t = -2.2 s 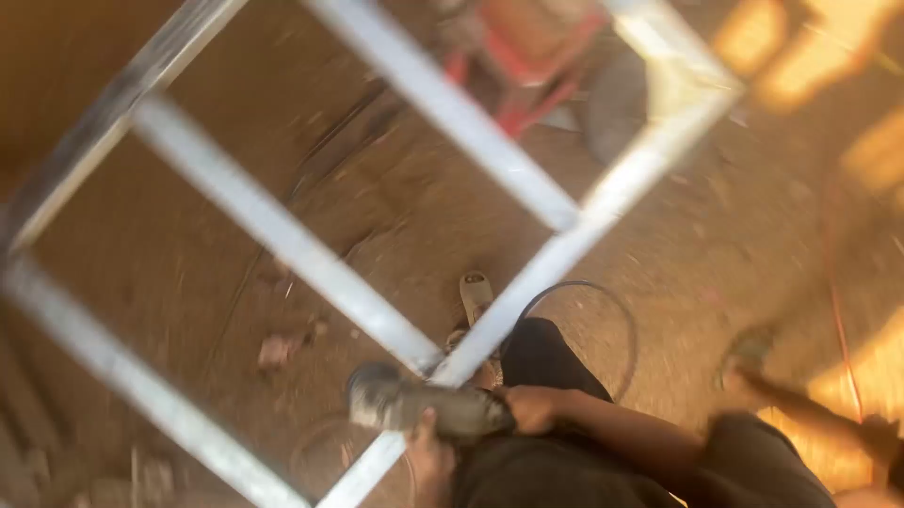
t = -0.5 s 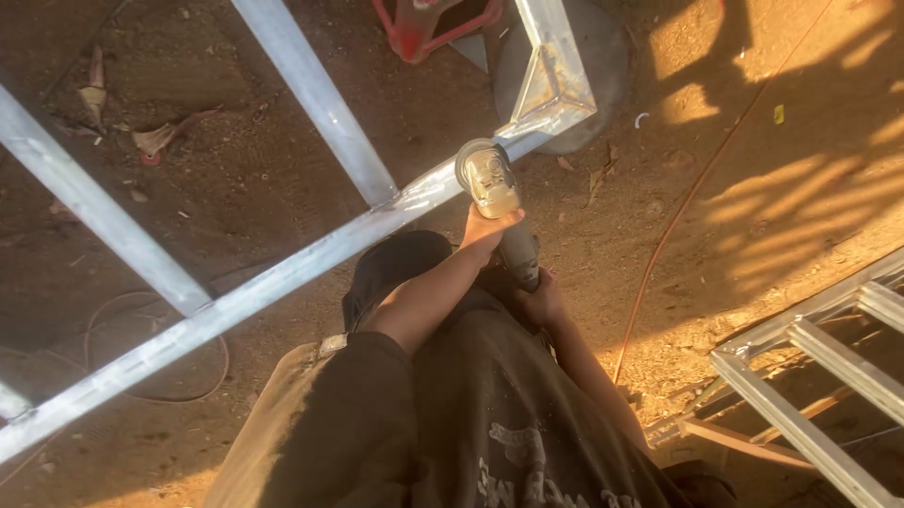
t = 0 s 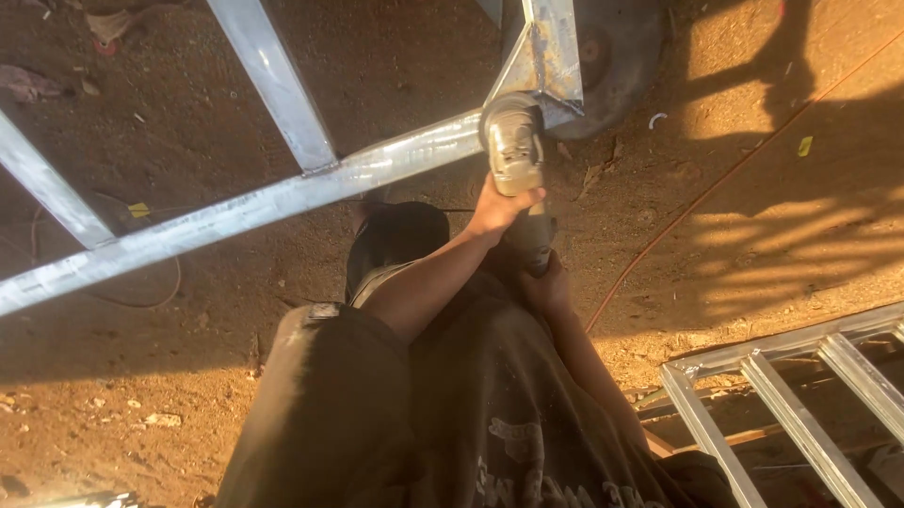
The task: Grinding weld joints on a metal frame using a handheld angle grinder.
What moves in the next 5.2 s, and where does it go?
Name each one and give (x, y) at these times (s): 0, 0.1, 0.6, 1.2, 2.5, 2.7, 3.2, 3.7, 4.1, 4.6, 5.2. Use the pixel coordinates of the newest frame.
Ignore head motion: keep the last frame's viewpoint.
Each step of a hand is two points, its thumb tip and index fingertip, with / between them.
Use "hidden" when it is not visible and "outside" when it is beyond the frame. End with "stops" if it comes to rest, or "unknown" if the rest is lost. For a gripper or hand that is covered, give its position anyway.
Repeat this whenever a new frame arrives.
angle grinder: (520, 181) (522, 181) (512, 177) (525, 171) (408, 217) (466, 205) (528, 183) (604, 146) (713, 71) outside outside
left hand: (553, 198)/(539, 175) (561, 191)/(542, 166) (554, 187)/(536, 164) (541, 188)/(523, 162) (439, 231)/(422, 208) (489, 222)/(473, 196) (566, 200)/(544, 170) (645, 161)/(626, 139) (774, 86)/(706, 48) outside outside
right hand: (524, 268)/(539, 264) (526, 267)/(542, 262) (521, 262)/(540, 251) (507, 263)/(527, 252) (455, 298)/(478, 278) (478, 291)/(502, 280) (538, 267)/(558, 259) (600, 244)/(612, 237) (750, 171)/(769, 143) (753, 69)/(764, 42) (736, 47)/(743, 20)

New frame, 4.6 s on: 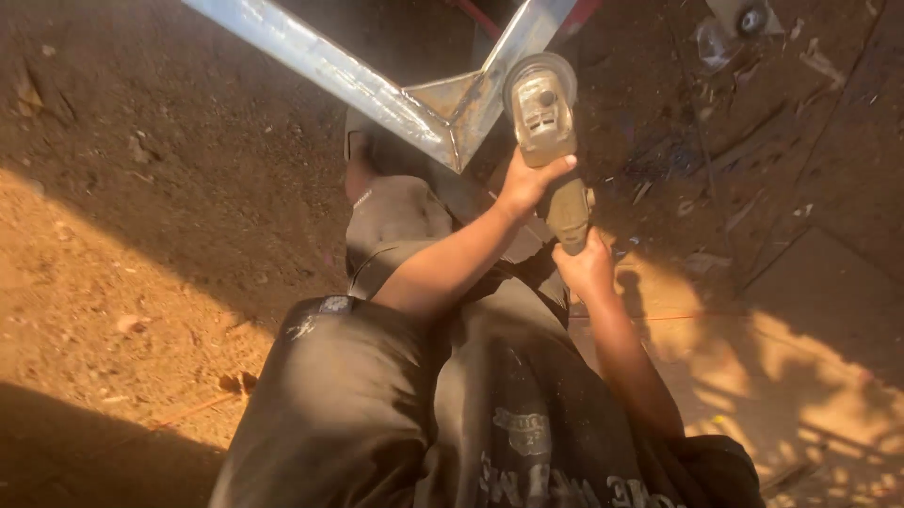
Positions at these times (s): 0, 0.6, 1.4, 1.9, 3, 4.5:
angle grinder: (551, 152) (556, 133) (528, 155) (524, 167) (523, 171) (511, 202)
left hand: (587, 159)/(556, 135) (581, 132)/(555, 120) (561, 158)/(533, 139) (555, 174)/(530, 152) (556, 179)/(531, 154) (543, 214)/(515, 185)
right hand: (558, 250)/(574, 241) (561, 230)/(576, 219) (553, 245)/(566, 235) (546, 256)/(559, 248) (544, 261)/(558, 253) (535, 285)/(547, 276)

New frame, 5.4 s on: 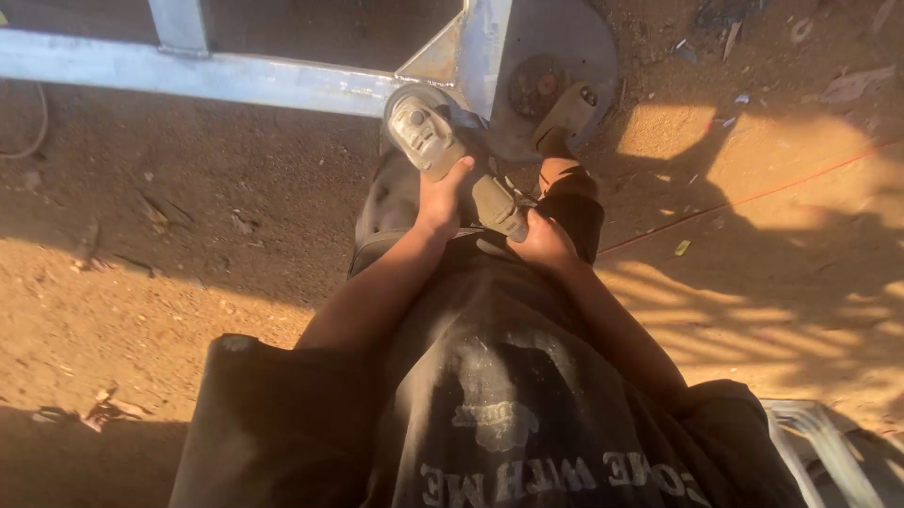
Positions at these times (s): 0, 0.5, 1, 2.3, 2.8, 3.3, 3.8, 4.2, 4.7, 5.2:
angle grinder: (452, 161) (435, 166) (437, 161) (456, 177) (457, 185) (458, 191) (463, 192) (515, 112) (535, 146) (539, 145)
left hand: (477, 155)/(455, 144) (457, 156)/(441, 150) (467, 153)/(452, 151) (494, 178)/(471, 172) (498, 183)/(474, 178) (499, 187)/(474, 180) (508, 188)/(480, 184) (545, 117)/(525, 107) (575, 135)/(543, 121) (579, 141)/(549, 124)
right hand: (507, 238)/(525, 231) (462, 247)/(482, 240) (476, 244)/(487, 238) (477, 261)/(490, 242) (472, 267)/(489, 241) (473, 270)/(488, 243) (482, 271)/(492, 246) (529, 210)/(546, 203) (587, 213)/(601, 200) (581, 222)/(591, 210)

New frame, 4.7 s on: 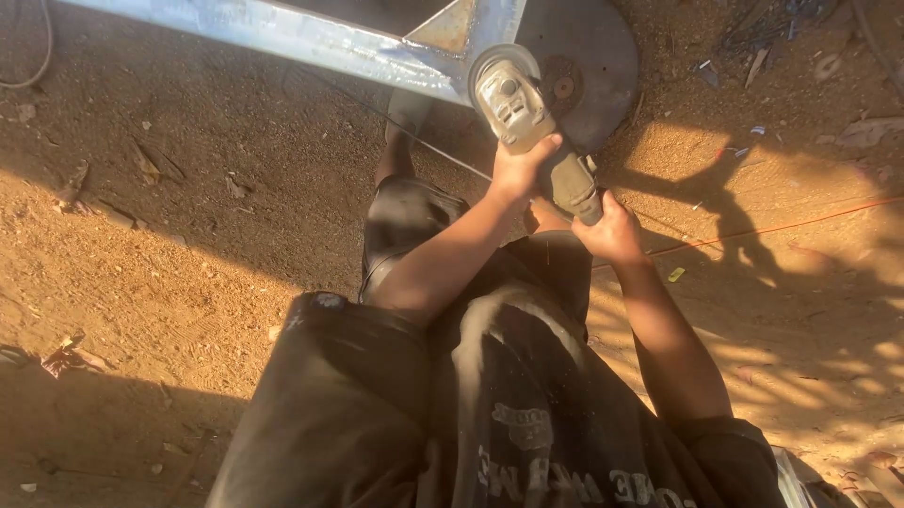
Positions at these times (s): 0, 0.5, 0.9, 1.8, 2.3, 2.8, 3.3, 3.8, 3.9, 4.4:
angle grinder: (534, 135) (539, 136) (550, 138) (499, 145) (546, 59) (517, 71) (519, 77) (512, 86) (527, 70) (541, 62)
left hand: (575, 126)/(545, 110) (579, 135)/(551, 114) (580, 151)/(561, 126) (528, 149)/(509, 133) (551, 67)/(548, 57) (529, 69)/(522, 55) (519, 82)/(516, 65) (524, 89)/(516, 67) (534, 79)/(527, 56) (546, 60)/(535, 41)
right hand: (579, 214)/(595, 204) (572, 224)/(585, 212) (569, 236)/(583, 220) (521, 243)/(533, 235) (551, 182)/(562, 178) (552, 181)/(565, 173) (544, 187)/(557, 180) (550, 186)/(562, 174) (558, 178)/(567, 166) (605, 145)/(611, 117)

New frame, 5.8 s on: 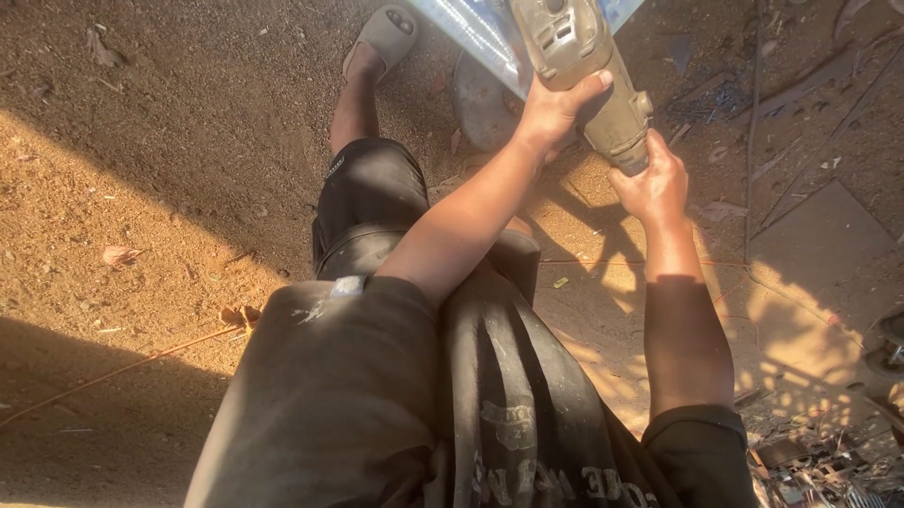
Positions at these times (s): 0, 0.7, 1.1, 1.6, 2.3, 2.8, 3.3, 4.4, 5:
angle grinder: (585, 68) (483, 71) (465, 63) (481, 63) (492, 37) (450, 48) (460, 70) (555, 83) (548, 116)
left hand: (611, 73)/(591, 43) (525, 93)/(503, 58) (496, 92)/(482, 63) (517, 93)/(496, 61) (528, 72)/(507, 39) (476, 94)/(458, 50) (490, 107)/(470, 72) (584, 112)/(552, 73) (575, 146)/(557, 115)
right hand: (617, 165)/(632, 139) (434, 190)/(450, 191) (406, 178)/(420, 162) (412, 168)/(419, 155) (413, 152)/(421, 141) (382, 167)/(393, 154) (399, 181)/(407, 160) (487, 190)/(500, 176) (487, 216)/(501, 210)

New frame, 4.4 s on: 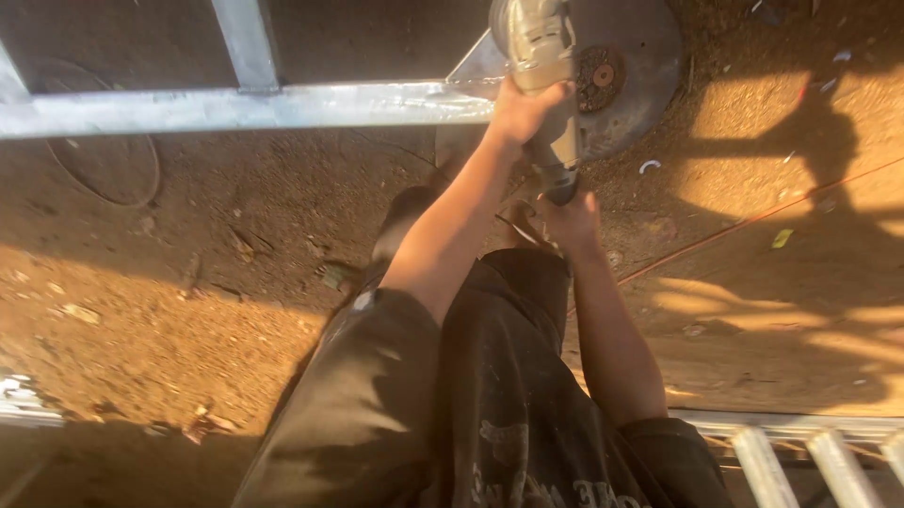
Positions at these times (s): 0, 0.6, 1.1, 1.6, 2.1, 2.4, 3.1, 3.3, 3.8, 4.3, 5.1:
angle grinder: (544, 82) (563, 108) (568, 114) (567, 104) (561, 104) (582, 115) (541, 137) (541, 140) (545, 163) (534, 164) (503, 149)
left hand: (571, 89)/(538, 76) (587, 119)/(565, 103) (588, 120)/(554, 104) (574, 113)/(545, 98) (576, 110)/(565, 94) (596, 132)/(571, 105) (564, 154)/(541, 127) (558, 158)/(541, 134) (572, 180)/(553, 154) (562, 182)/(549, 160) (525, 152)/(507, 137)
right hand: (546, 201)/(558, 181) (567, 222)/(582, 208) (571, 223)/(585, 213) (585, 214)/(595, 201) (588, 211)/(597, 188) (584, 230)/(596, 218) (543, 241)/(565, 233) (539, 243)/(561, 233) (544, 257)/(574, 244) (534, 256)/(568, 245) (526, 248)/(550, 237)

